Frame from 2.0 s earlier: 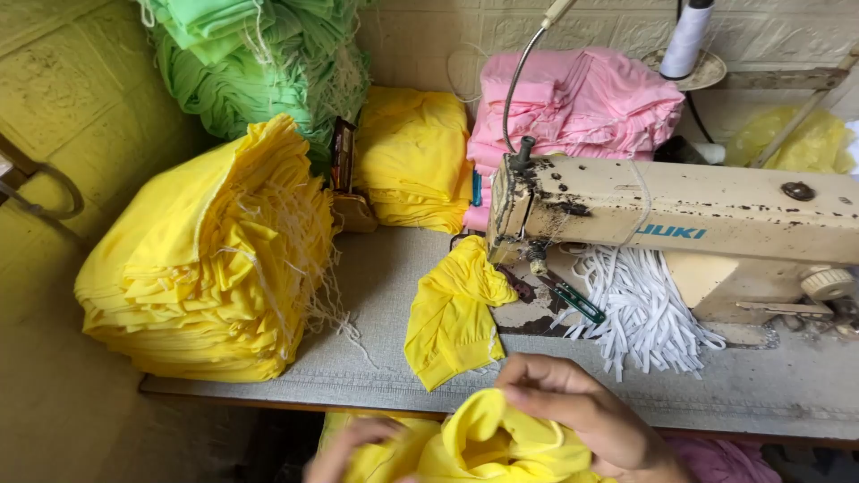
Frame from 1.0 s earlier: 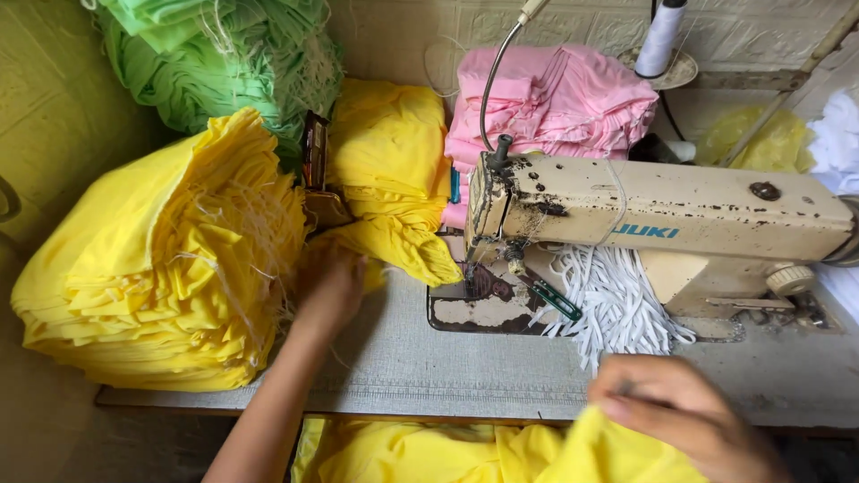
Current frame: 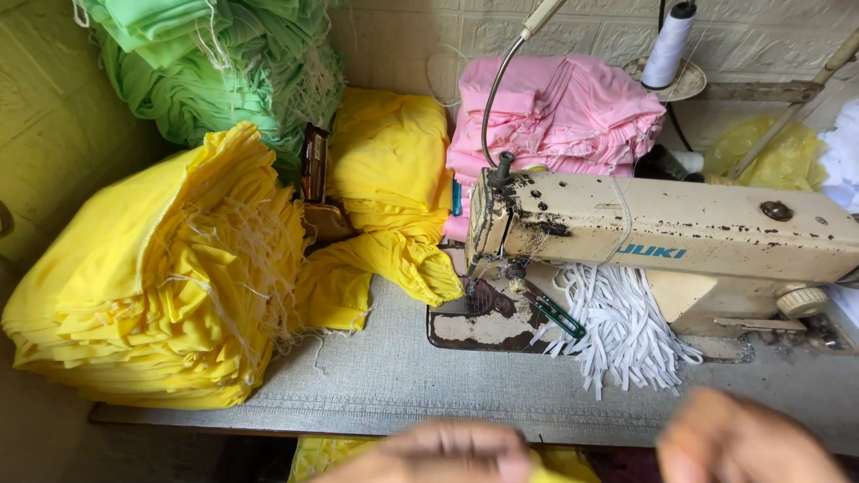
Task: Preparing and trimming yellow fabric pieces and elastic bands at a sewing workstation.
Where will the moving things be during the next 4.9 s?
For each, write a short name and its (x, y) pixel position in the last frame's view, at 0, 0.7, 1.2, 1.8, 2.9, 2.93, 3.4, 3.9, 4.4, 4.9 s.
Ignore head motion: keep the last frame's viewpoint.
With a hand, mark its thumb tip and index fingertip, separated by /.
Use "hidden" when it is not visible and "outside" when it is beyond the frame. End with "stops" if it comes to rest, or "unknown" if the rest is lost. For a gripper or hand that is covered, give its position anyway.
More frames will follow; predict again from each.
yellow fabric piece with seam: (550, 470) (472, 343) (472, 337) (470, 306) (454, 287) stops
white elastic band: hidden hidden hidden hidden (533, 335) (532, 334) (520, 311) (530, 305) (499, 381) (500, 367)
left hand: (507, 441)/(506, 464) (448, 321)/(462, 304) (449, 308)/(458, 295) (445, 291)/(453, 286) (467, 285)/(457, 303) (464, 281)/(455, 300) (437, 253)/(439, 266) (422, 242)/(435, 246) (489, 343)/(492, 355) (493, 343)/(500, 353)
right hand: (643, 437)/(649, 442) (502, 311)/(483, 313) (501, 303)/(478, 297) (595, 298)/(590, 287) (616, 401)/(606, 377) (619, 402)/(610, 378) (608, 392)/(610, 387) (640, 379)/(642, 362) (568, 368)/(564, 357) (509, 356)/(506, 356)

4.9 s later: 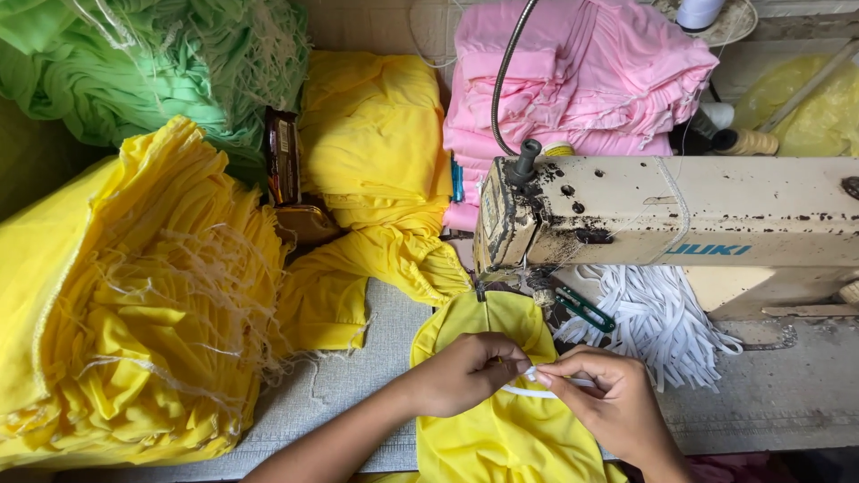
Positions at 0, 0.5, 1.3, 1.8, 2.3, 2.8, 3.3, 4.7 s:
yellow fabric piece with seam: (503, 416) (503, 416) (503, 416) (492, 388) (505, 384) (501, 394) (509, 393) (502, 381)
white elastic band: (530, 392) (525, 394) (508, 368) (509, 369) (507, 379) (504, 375) (503, 372) (486, 332)
left hand: (521, 365)/(528, 373) (525, 361)/(521, 377) (503, 337)/(510, 336) (480, 310)/(486, 304) (476, 325)/(478, 329) (473, 322)/(467, 309) (472, 322)/(481, 312) (451, 300)/(472, 293)
right hand: (541, 379)/(537, 379) (538, 370)/(534, 368) (523, 348)/(521, 338) (502, 314)/(497, 310) (491, 329)/(489, 326) (495, 331)/(491, 320) (491, 317)/(486, 311) (536, 328)/(491, 297)

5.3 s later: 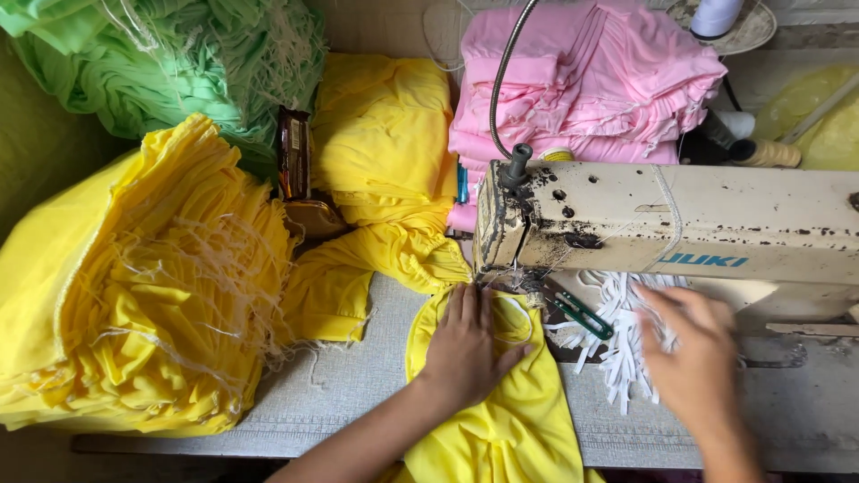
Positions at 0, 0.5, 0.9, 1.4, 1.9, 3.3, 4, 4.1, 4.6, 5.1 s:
yellow fabric piece with gathered hem: (365, 264) (365, 264) (365, 264) (365, 264) (365, 264) (362, 277) (369, 281) stops
yellow fabric piece with seam: (499, 402) (508, 404) (506, 409) (505, 413) (492, 403) (470, 381) (476, 400) (477, 411) (467, 403) (391, 393)
white elastic band: (517, 309) (528, 306) (525, 313) (528, 314) (527, 313) (438, 341) (438, 341) (438, 341) hidden hidden
left hand: (532, 345)/(485, 287) (536, 350)/(492, 290) (534, 359)/(492, 300) (532, 350)/(492, 293) (521, 362)/(494, 289) (468, 246)/(468, 238) (492, 450)/(467, 393) outside/(473, 421) (402, 456)/(420, 444) (478, 363)/(462, 340)
right hand: (641, 321)/(634, 290) (779, 377)/(779, 331) (765, 380)/(761, 339) (751, 381)/(812, 334) (750, 377)/(811, 333) (537, 355)/(519, 294) (484, 352)/(477, 341) (431, 358)/(434, 339) (467, 368)/(483, 364) outside/(406, 474)

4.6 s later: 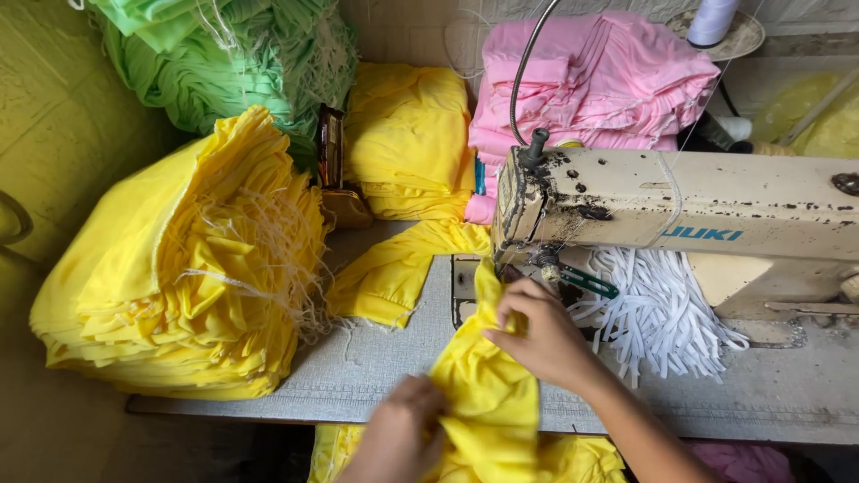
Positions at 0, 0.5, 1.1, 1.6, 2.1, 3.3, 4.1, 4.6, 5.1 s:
yellow fabric piece with seam: (486, 376) (417, 362) (430, 368) (440, 365) (430, 368) (419, 343) (400, 303) (385, 300) (418, 325)
white elastic band: hidden hidden hidden (519, 344) (497, 376) hidden hidden hidden hidden
left hand: (428, 416)/(445, 405) (499, 331)/(483, 314) (490, 335)/(467, 341) (530, 472)/(525, 419) outside/(501, 444) (462, 443)/(512, 392) (484, 354)/(504, 310) (502, 317)/(479, 274) (513, 413)/(491, 379)
right hand: (488, 337)/(503, 333) (451, 461)/(436, 420) (516, 453)/(523, 449) (567, 446)/(567, 445) (529, 474)/outside (502, 457)/(517, 459) (512, 374)/(515, 374) (506, 322)/(498, 319) (505, 458)/(517, 423)

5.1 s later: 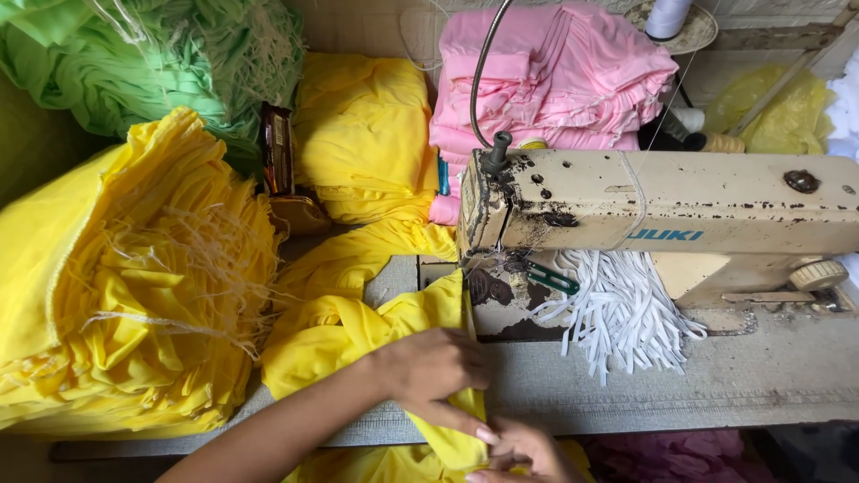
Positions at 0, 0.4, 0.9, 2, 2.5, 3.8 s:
yellow fabric piece with seam: (383, 342) (399, 375) (386, 378) (376, 334) (357, 303) (330, 343)
white elastic band: hidden (476, 369) (466, 368) (455, 385) (454, 318) hidden
left hand: (482, 441)/(460, 399) outside/(472, 436) outside/(457, 450) (438, 428)/(467, 368) (450, 349)/(456, 308) (391, 397)/(393, 402)
right hand: (477, 480)/(488, 442) (510, 428)/(508, 429) (489, 470)/(497, 479) (479, 422)/(488, 438) (471, 356)/(471, 355) (425, 406)/(422, 389)

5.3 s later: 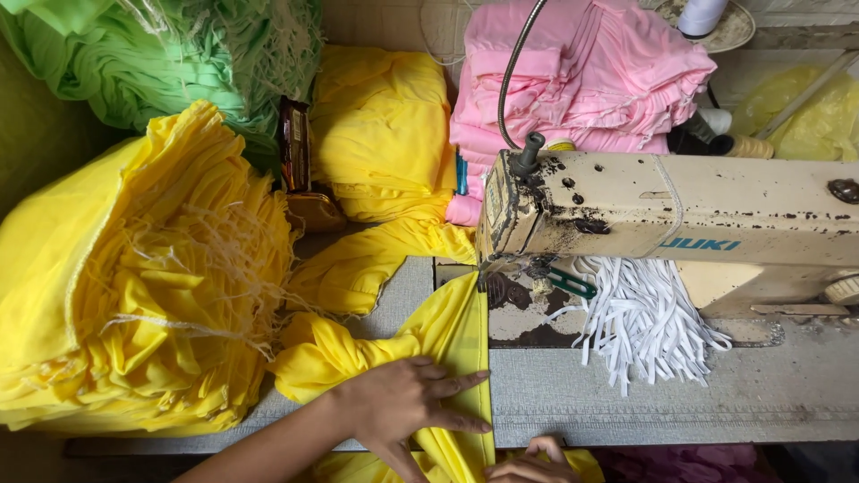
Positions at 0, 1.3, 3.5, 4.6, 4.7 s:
yellow fabric piece with seam: (409, 352) (379, 305) stops
left hand: outside/(488, 430) (485, 379)/(477, 355) outside outside outside
right hand: (490, 479)/outside (487, 389)/(488, 377) outside unknown

